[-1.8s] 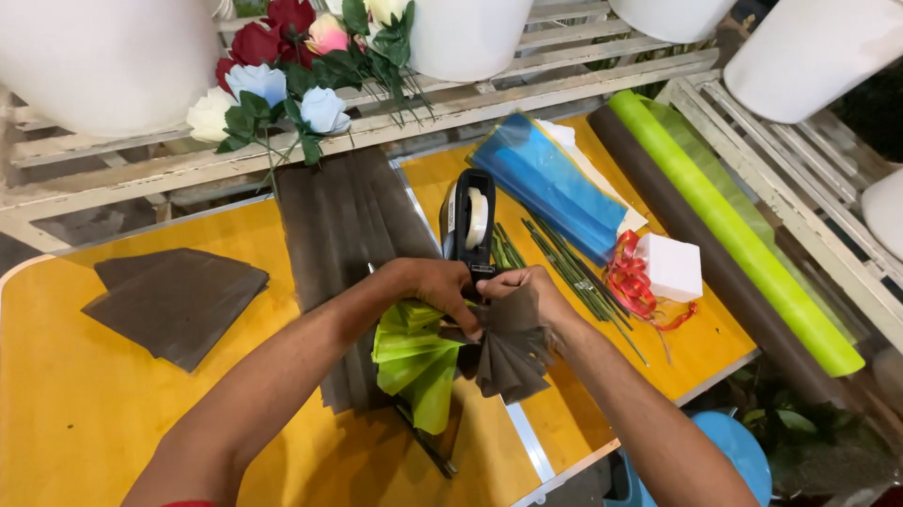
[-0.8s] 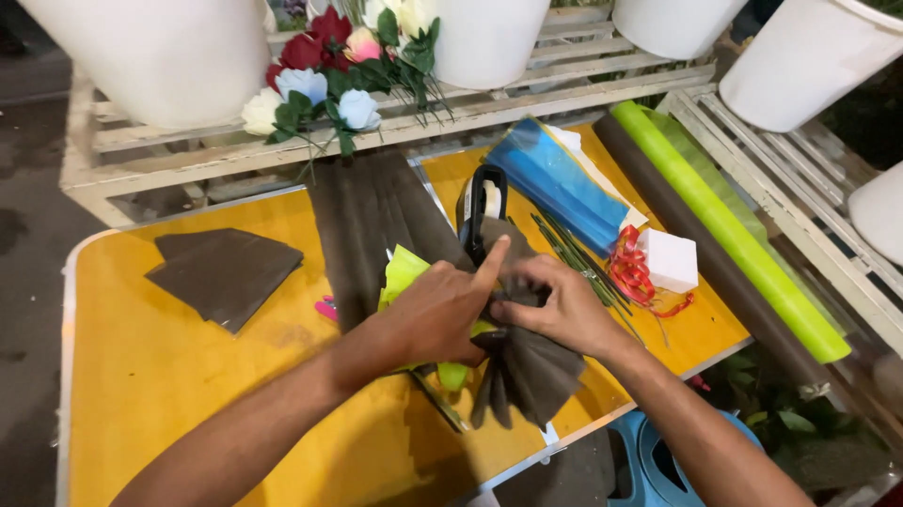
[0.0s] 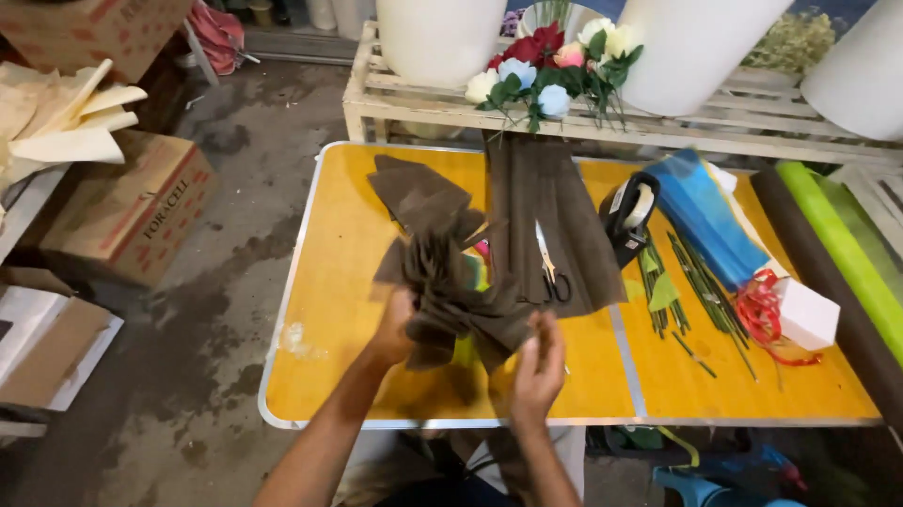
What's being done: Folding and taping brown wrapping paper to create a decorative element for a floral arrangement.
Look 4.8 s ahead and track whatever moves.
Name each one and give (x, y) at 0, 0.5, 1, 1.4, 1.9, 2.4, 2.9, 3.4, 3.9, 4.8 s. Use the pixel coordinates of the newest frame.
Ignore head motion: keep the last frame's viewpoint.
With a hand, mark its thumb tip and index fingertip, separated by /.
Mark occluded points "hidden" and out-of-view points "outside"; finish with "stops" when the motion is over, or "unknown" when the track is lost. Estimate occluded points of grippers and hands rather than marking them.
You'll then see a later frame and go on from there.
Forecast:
bouquet base of floral foam with brown and green paper ruffles: (449, 293) (362, 292) (367, 290) (360, 282) (364, 266) (366, 265) (368, 248) stops
folded brown wrapping paper piece: (423, 197) (423, 197) (423, 197) (430, 188) (501, 240) (462, 338) (468, 350) (448, 372) (447, 376) (460, 373)
left hand: (423, 285)/(443, 290) (337, 325)/(341, 326) (353, 331)/(344, 342) (341, 320)/(348, 327) (348, 298)/(355, 297) (349, 294)/(357, 287) (303, 316)/(297, 313) (421, 424)/(435, 395) (436, 364)/(425, 353) (420, 406)/(441, 396)
right hand: (533, 343)/(550, 317) (452, 266)/(450, 265) (407, 225)/(417, 226) (434, 215)/(435, 216) (515, 298)/(527, 289) (484, 387)/(482, 375) (498, 400)/(494, 390) (484, 402)/(484, 389) (484, 383)/(490, 379) (508, 394)/(507, 366)

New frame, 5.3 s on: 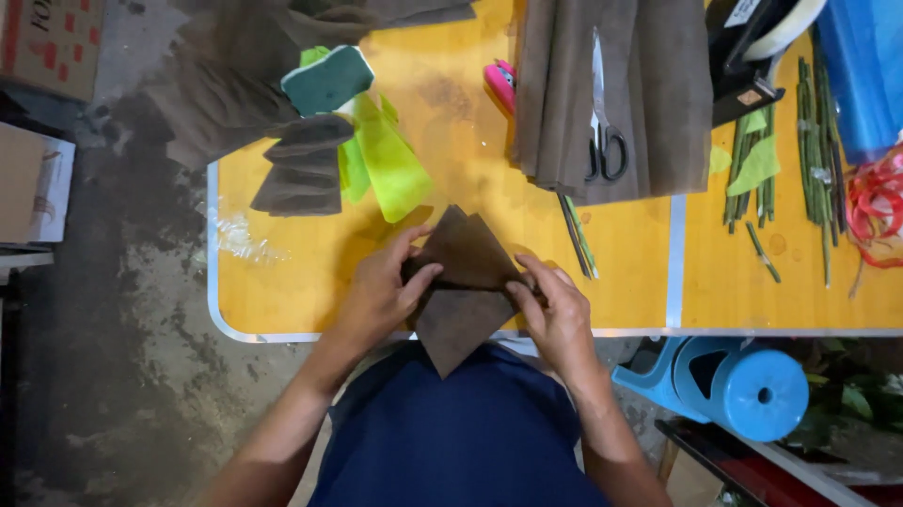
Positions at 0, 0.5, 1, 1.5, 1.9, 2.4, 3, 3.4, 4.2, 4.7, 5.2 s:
folded brown wrapping paper piece: (459, 289) (458, 287) (464, 289) (460, 284) (461, 283) (464, 287) (473, 290) (480, 288) (485, 294) (472, 296) (470, 301)
left hand: (438, 272)/(428, 226) (433, 268)/(423, 242) (437, 266)/(440, 264) (410, 260)/(424, 219) (430, 292)/(421, 225) (453, 269)/(464, 260) (474, 223)/(455, 218) (475, 222)/(466, 198) (500, 304)/(497, 239) (471, 288)/(430, 195) (461, 294)/(454, 209)
right hand: (511, 285)/(518, 257) (506, 278)/(509, 271) (514, 274)/(515, 269) (495, 291)/(494, 282) (518, 277)/(512, 276) (488, 298)/(503, 277) (527, 270)/(530, 272) (524, 270)/(528, 267) (558, 288)/(553, 274) (515, 296)/(521, 289) (518, 304)/(515, 305)

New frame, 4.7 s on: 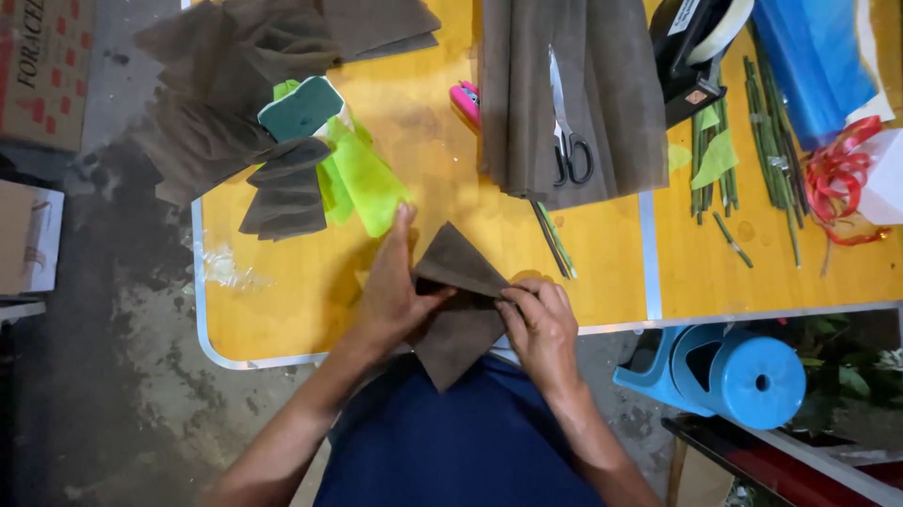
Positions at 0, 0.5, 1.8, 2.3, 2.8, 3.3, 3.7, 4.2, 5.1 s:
folded brown wrapping paper piece: (454, 303) (452, 308) (476, 292) (475, 286) (444, 276) (431, 281) (428, 288) (424, 281) (430, 275)
left hand: (454, 295)/(405, 209) (444, 301)/(430, 220) (450, 265)/(437, 236) (446, 255)/(446, 252) (468, 284)/(457, 257) (453, 296)/(445, 280) (448, 369)/(433, 310) (432, 345)/(428, 312) (406, 319)/(412, 305)
right hand: (496, 299)/(502, 292) (500, 307)/(497, 308) (521, 310)/(540, 286) (521, 301)/(543, 267) (459, 345)/(453, 336) (503, 299)/(475, 291) (481, 376)/(456, 320) (497, 312)/(447, 296) (486, 317)/(454, 287)

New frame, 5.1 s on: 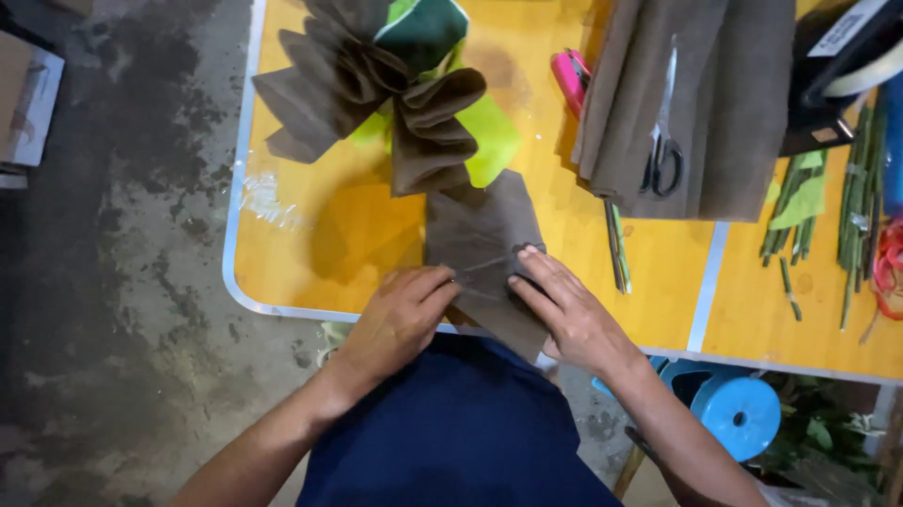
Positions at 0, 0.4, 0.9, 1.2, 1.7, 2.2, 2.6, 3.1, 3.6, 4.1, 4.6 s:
folded brown wrapping paper piece: (485, 261) (487, 235) (492, 235) (490, 232) (489, 233) (473, 227) (471, 227) (482, 233) (492, 237) (491, 230) (493, 226)
left hand: (449, 301)/(458, 288) (452, 276)/(455, 252) (461, 265)/(464, 250) (451, 268)/(464, 260) (448, 267)/(450, 247) (454, 271)/(446, 251) (451, 269)/(446, 265) (447, 264)/(456, 268) (450, 275)/(464, 266) (463, 278)/(465, 265) (460, 279)/(474, 257)
right hand: (536, 319)/(509, 279) (533, 281)/(542, 245) (542, 268)/(576, 218) (548, 253)/(559, 229) (525, 297)/(523, 270) (481, 274)/(457, 249) (492, 261)/(499, 267) (504, 288)/(502, 284) (519, 303)/(509, 294) (550, 284)/(544, 265) (546, 277)/(535, 267)

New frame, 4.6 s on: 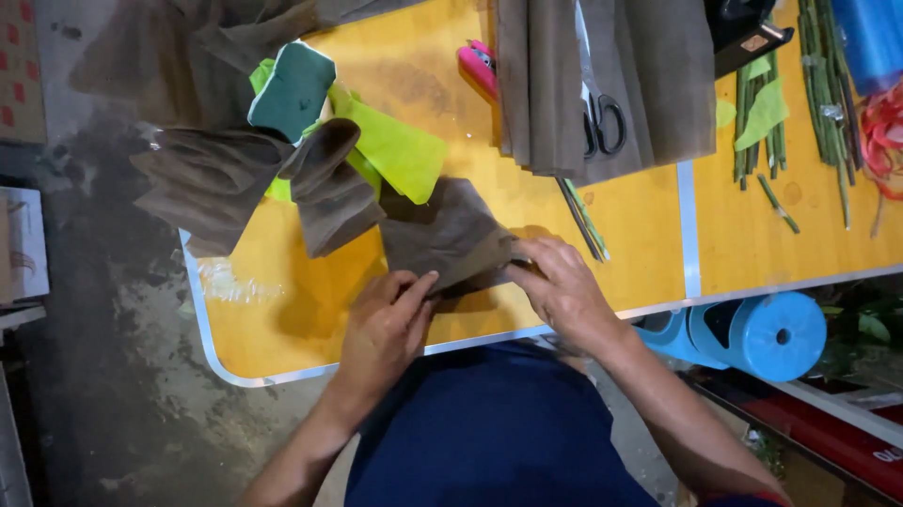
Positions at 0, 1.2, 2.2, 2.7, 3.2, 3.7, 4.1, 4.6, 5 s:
folded brown wrapping paper piece: (446, 239) (443, 237) (443, 244) (485, 299) (494, 291) (488, 311) (486, 315) (493, 303) (486, 320)
left hand: (431, 300)/(436, 275) (415, 308)/(443, 288) (432, 306)/(438, 291) (452, 309)/(453, 299) (435, 285)/(442, 271) (427, 293)/(441, 285) (442, 299)/(441, 288) (445, 291)/(435, 293) (444, 281)/(440, 274)
right hand: (512, 274)/(499, 267) (500, 253)/(494, 253) (482, 293)/(472, 275) (518, 292)/(507, 273) (494, 270)/(480, 247) (521, 297)/(504, 285) (530, 303)/(507, 289) (468, 325)/(452, 292) (482, 314)/(484, 286)

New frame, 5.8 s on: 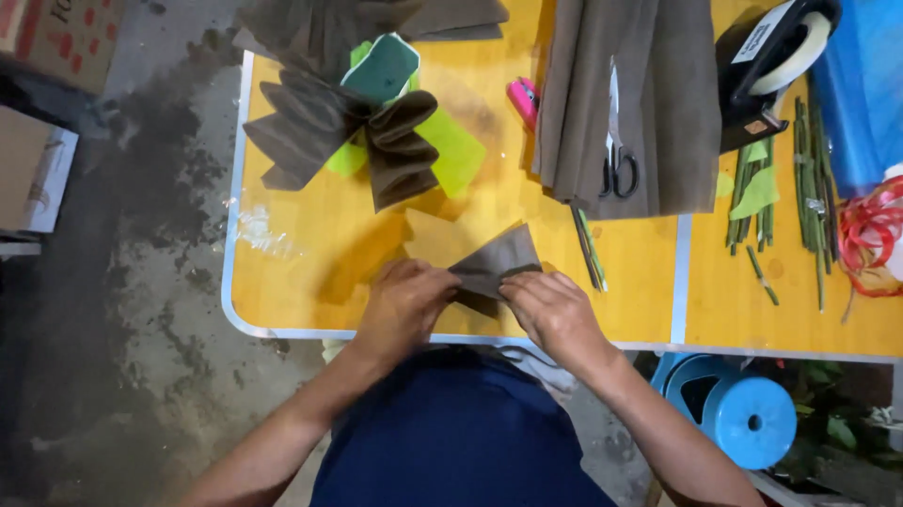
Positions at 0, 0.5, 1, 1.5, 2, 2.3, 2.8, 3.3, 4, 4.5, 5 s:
folded brown wrapping paper piece: (494, 268) (500, 260) (498, 256) (513, 252) (502, 255) (495, 248) (509, 286) (527, 232) (523, 247) (516, 273) (565, 248)
left hand: (454, 290)/(457, 283) (451, 268)/(460, 256) (456, 274)/(467, 262) (458, 277)/(465, 263) (459, 280)/(457, 262) (442, 283)/(452, 258) (505, 255)/(493, 240) (546, 187)/(518, 199) (531, 192)/(527, 195) (533, 214)/(513, 221) (414, 200)/(332, 155)
right hand: (505, 299)/(498, 292) (517, 258)/(527, 225) (506, 238)/(517, 202) (456, 292)/(462, 254) (489, 290)/(498, 253) (490, 267)/(492, 254) (532, 282)/(521, 289) (520, 428)/(485, 405) unknown

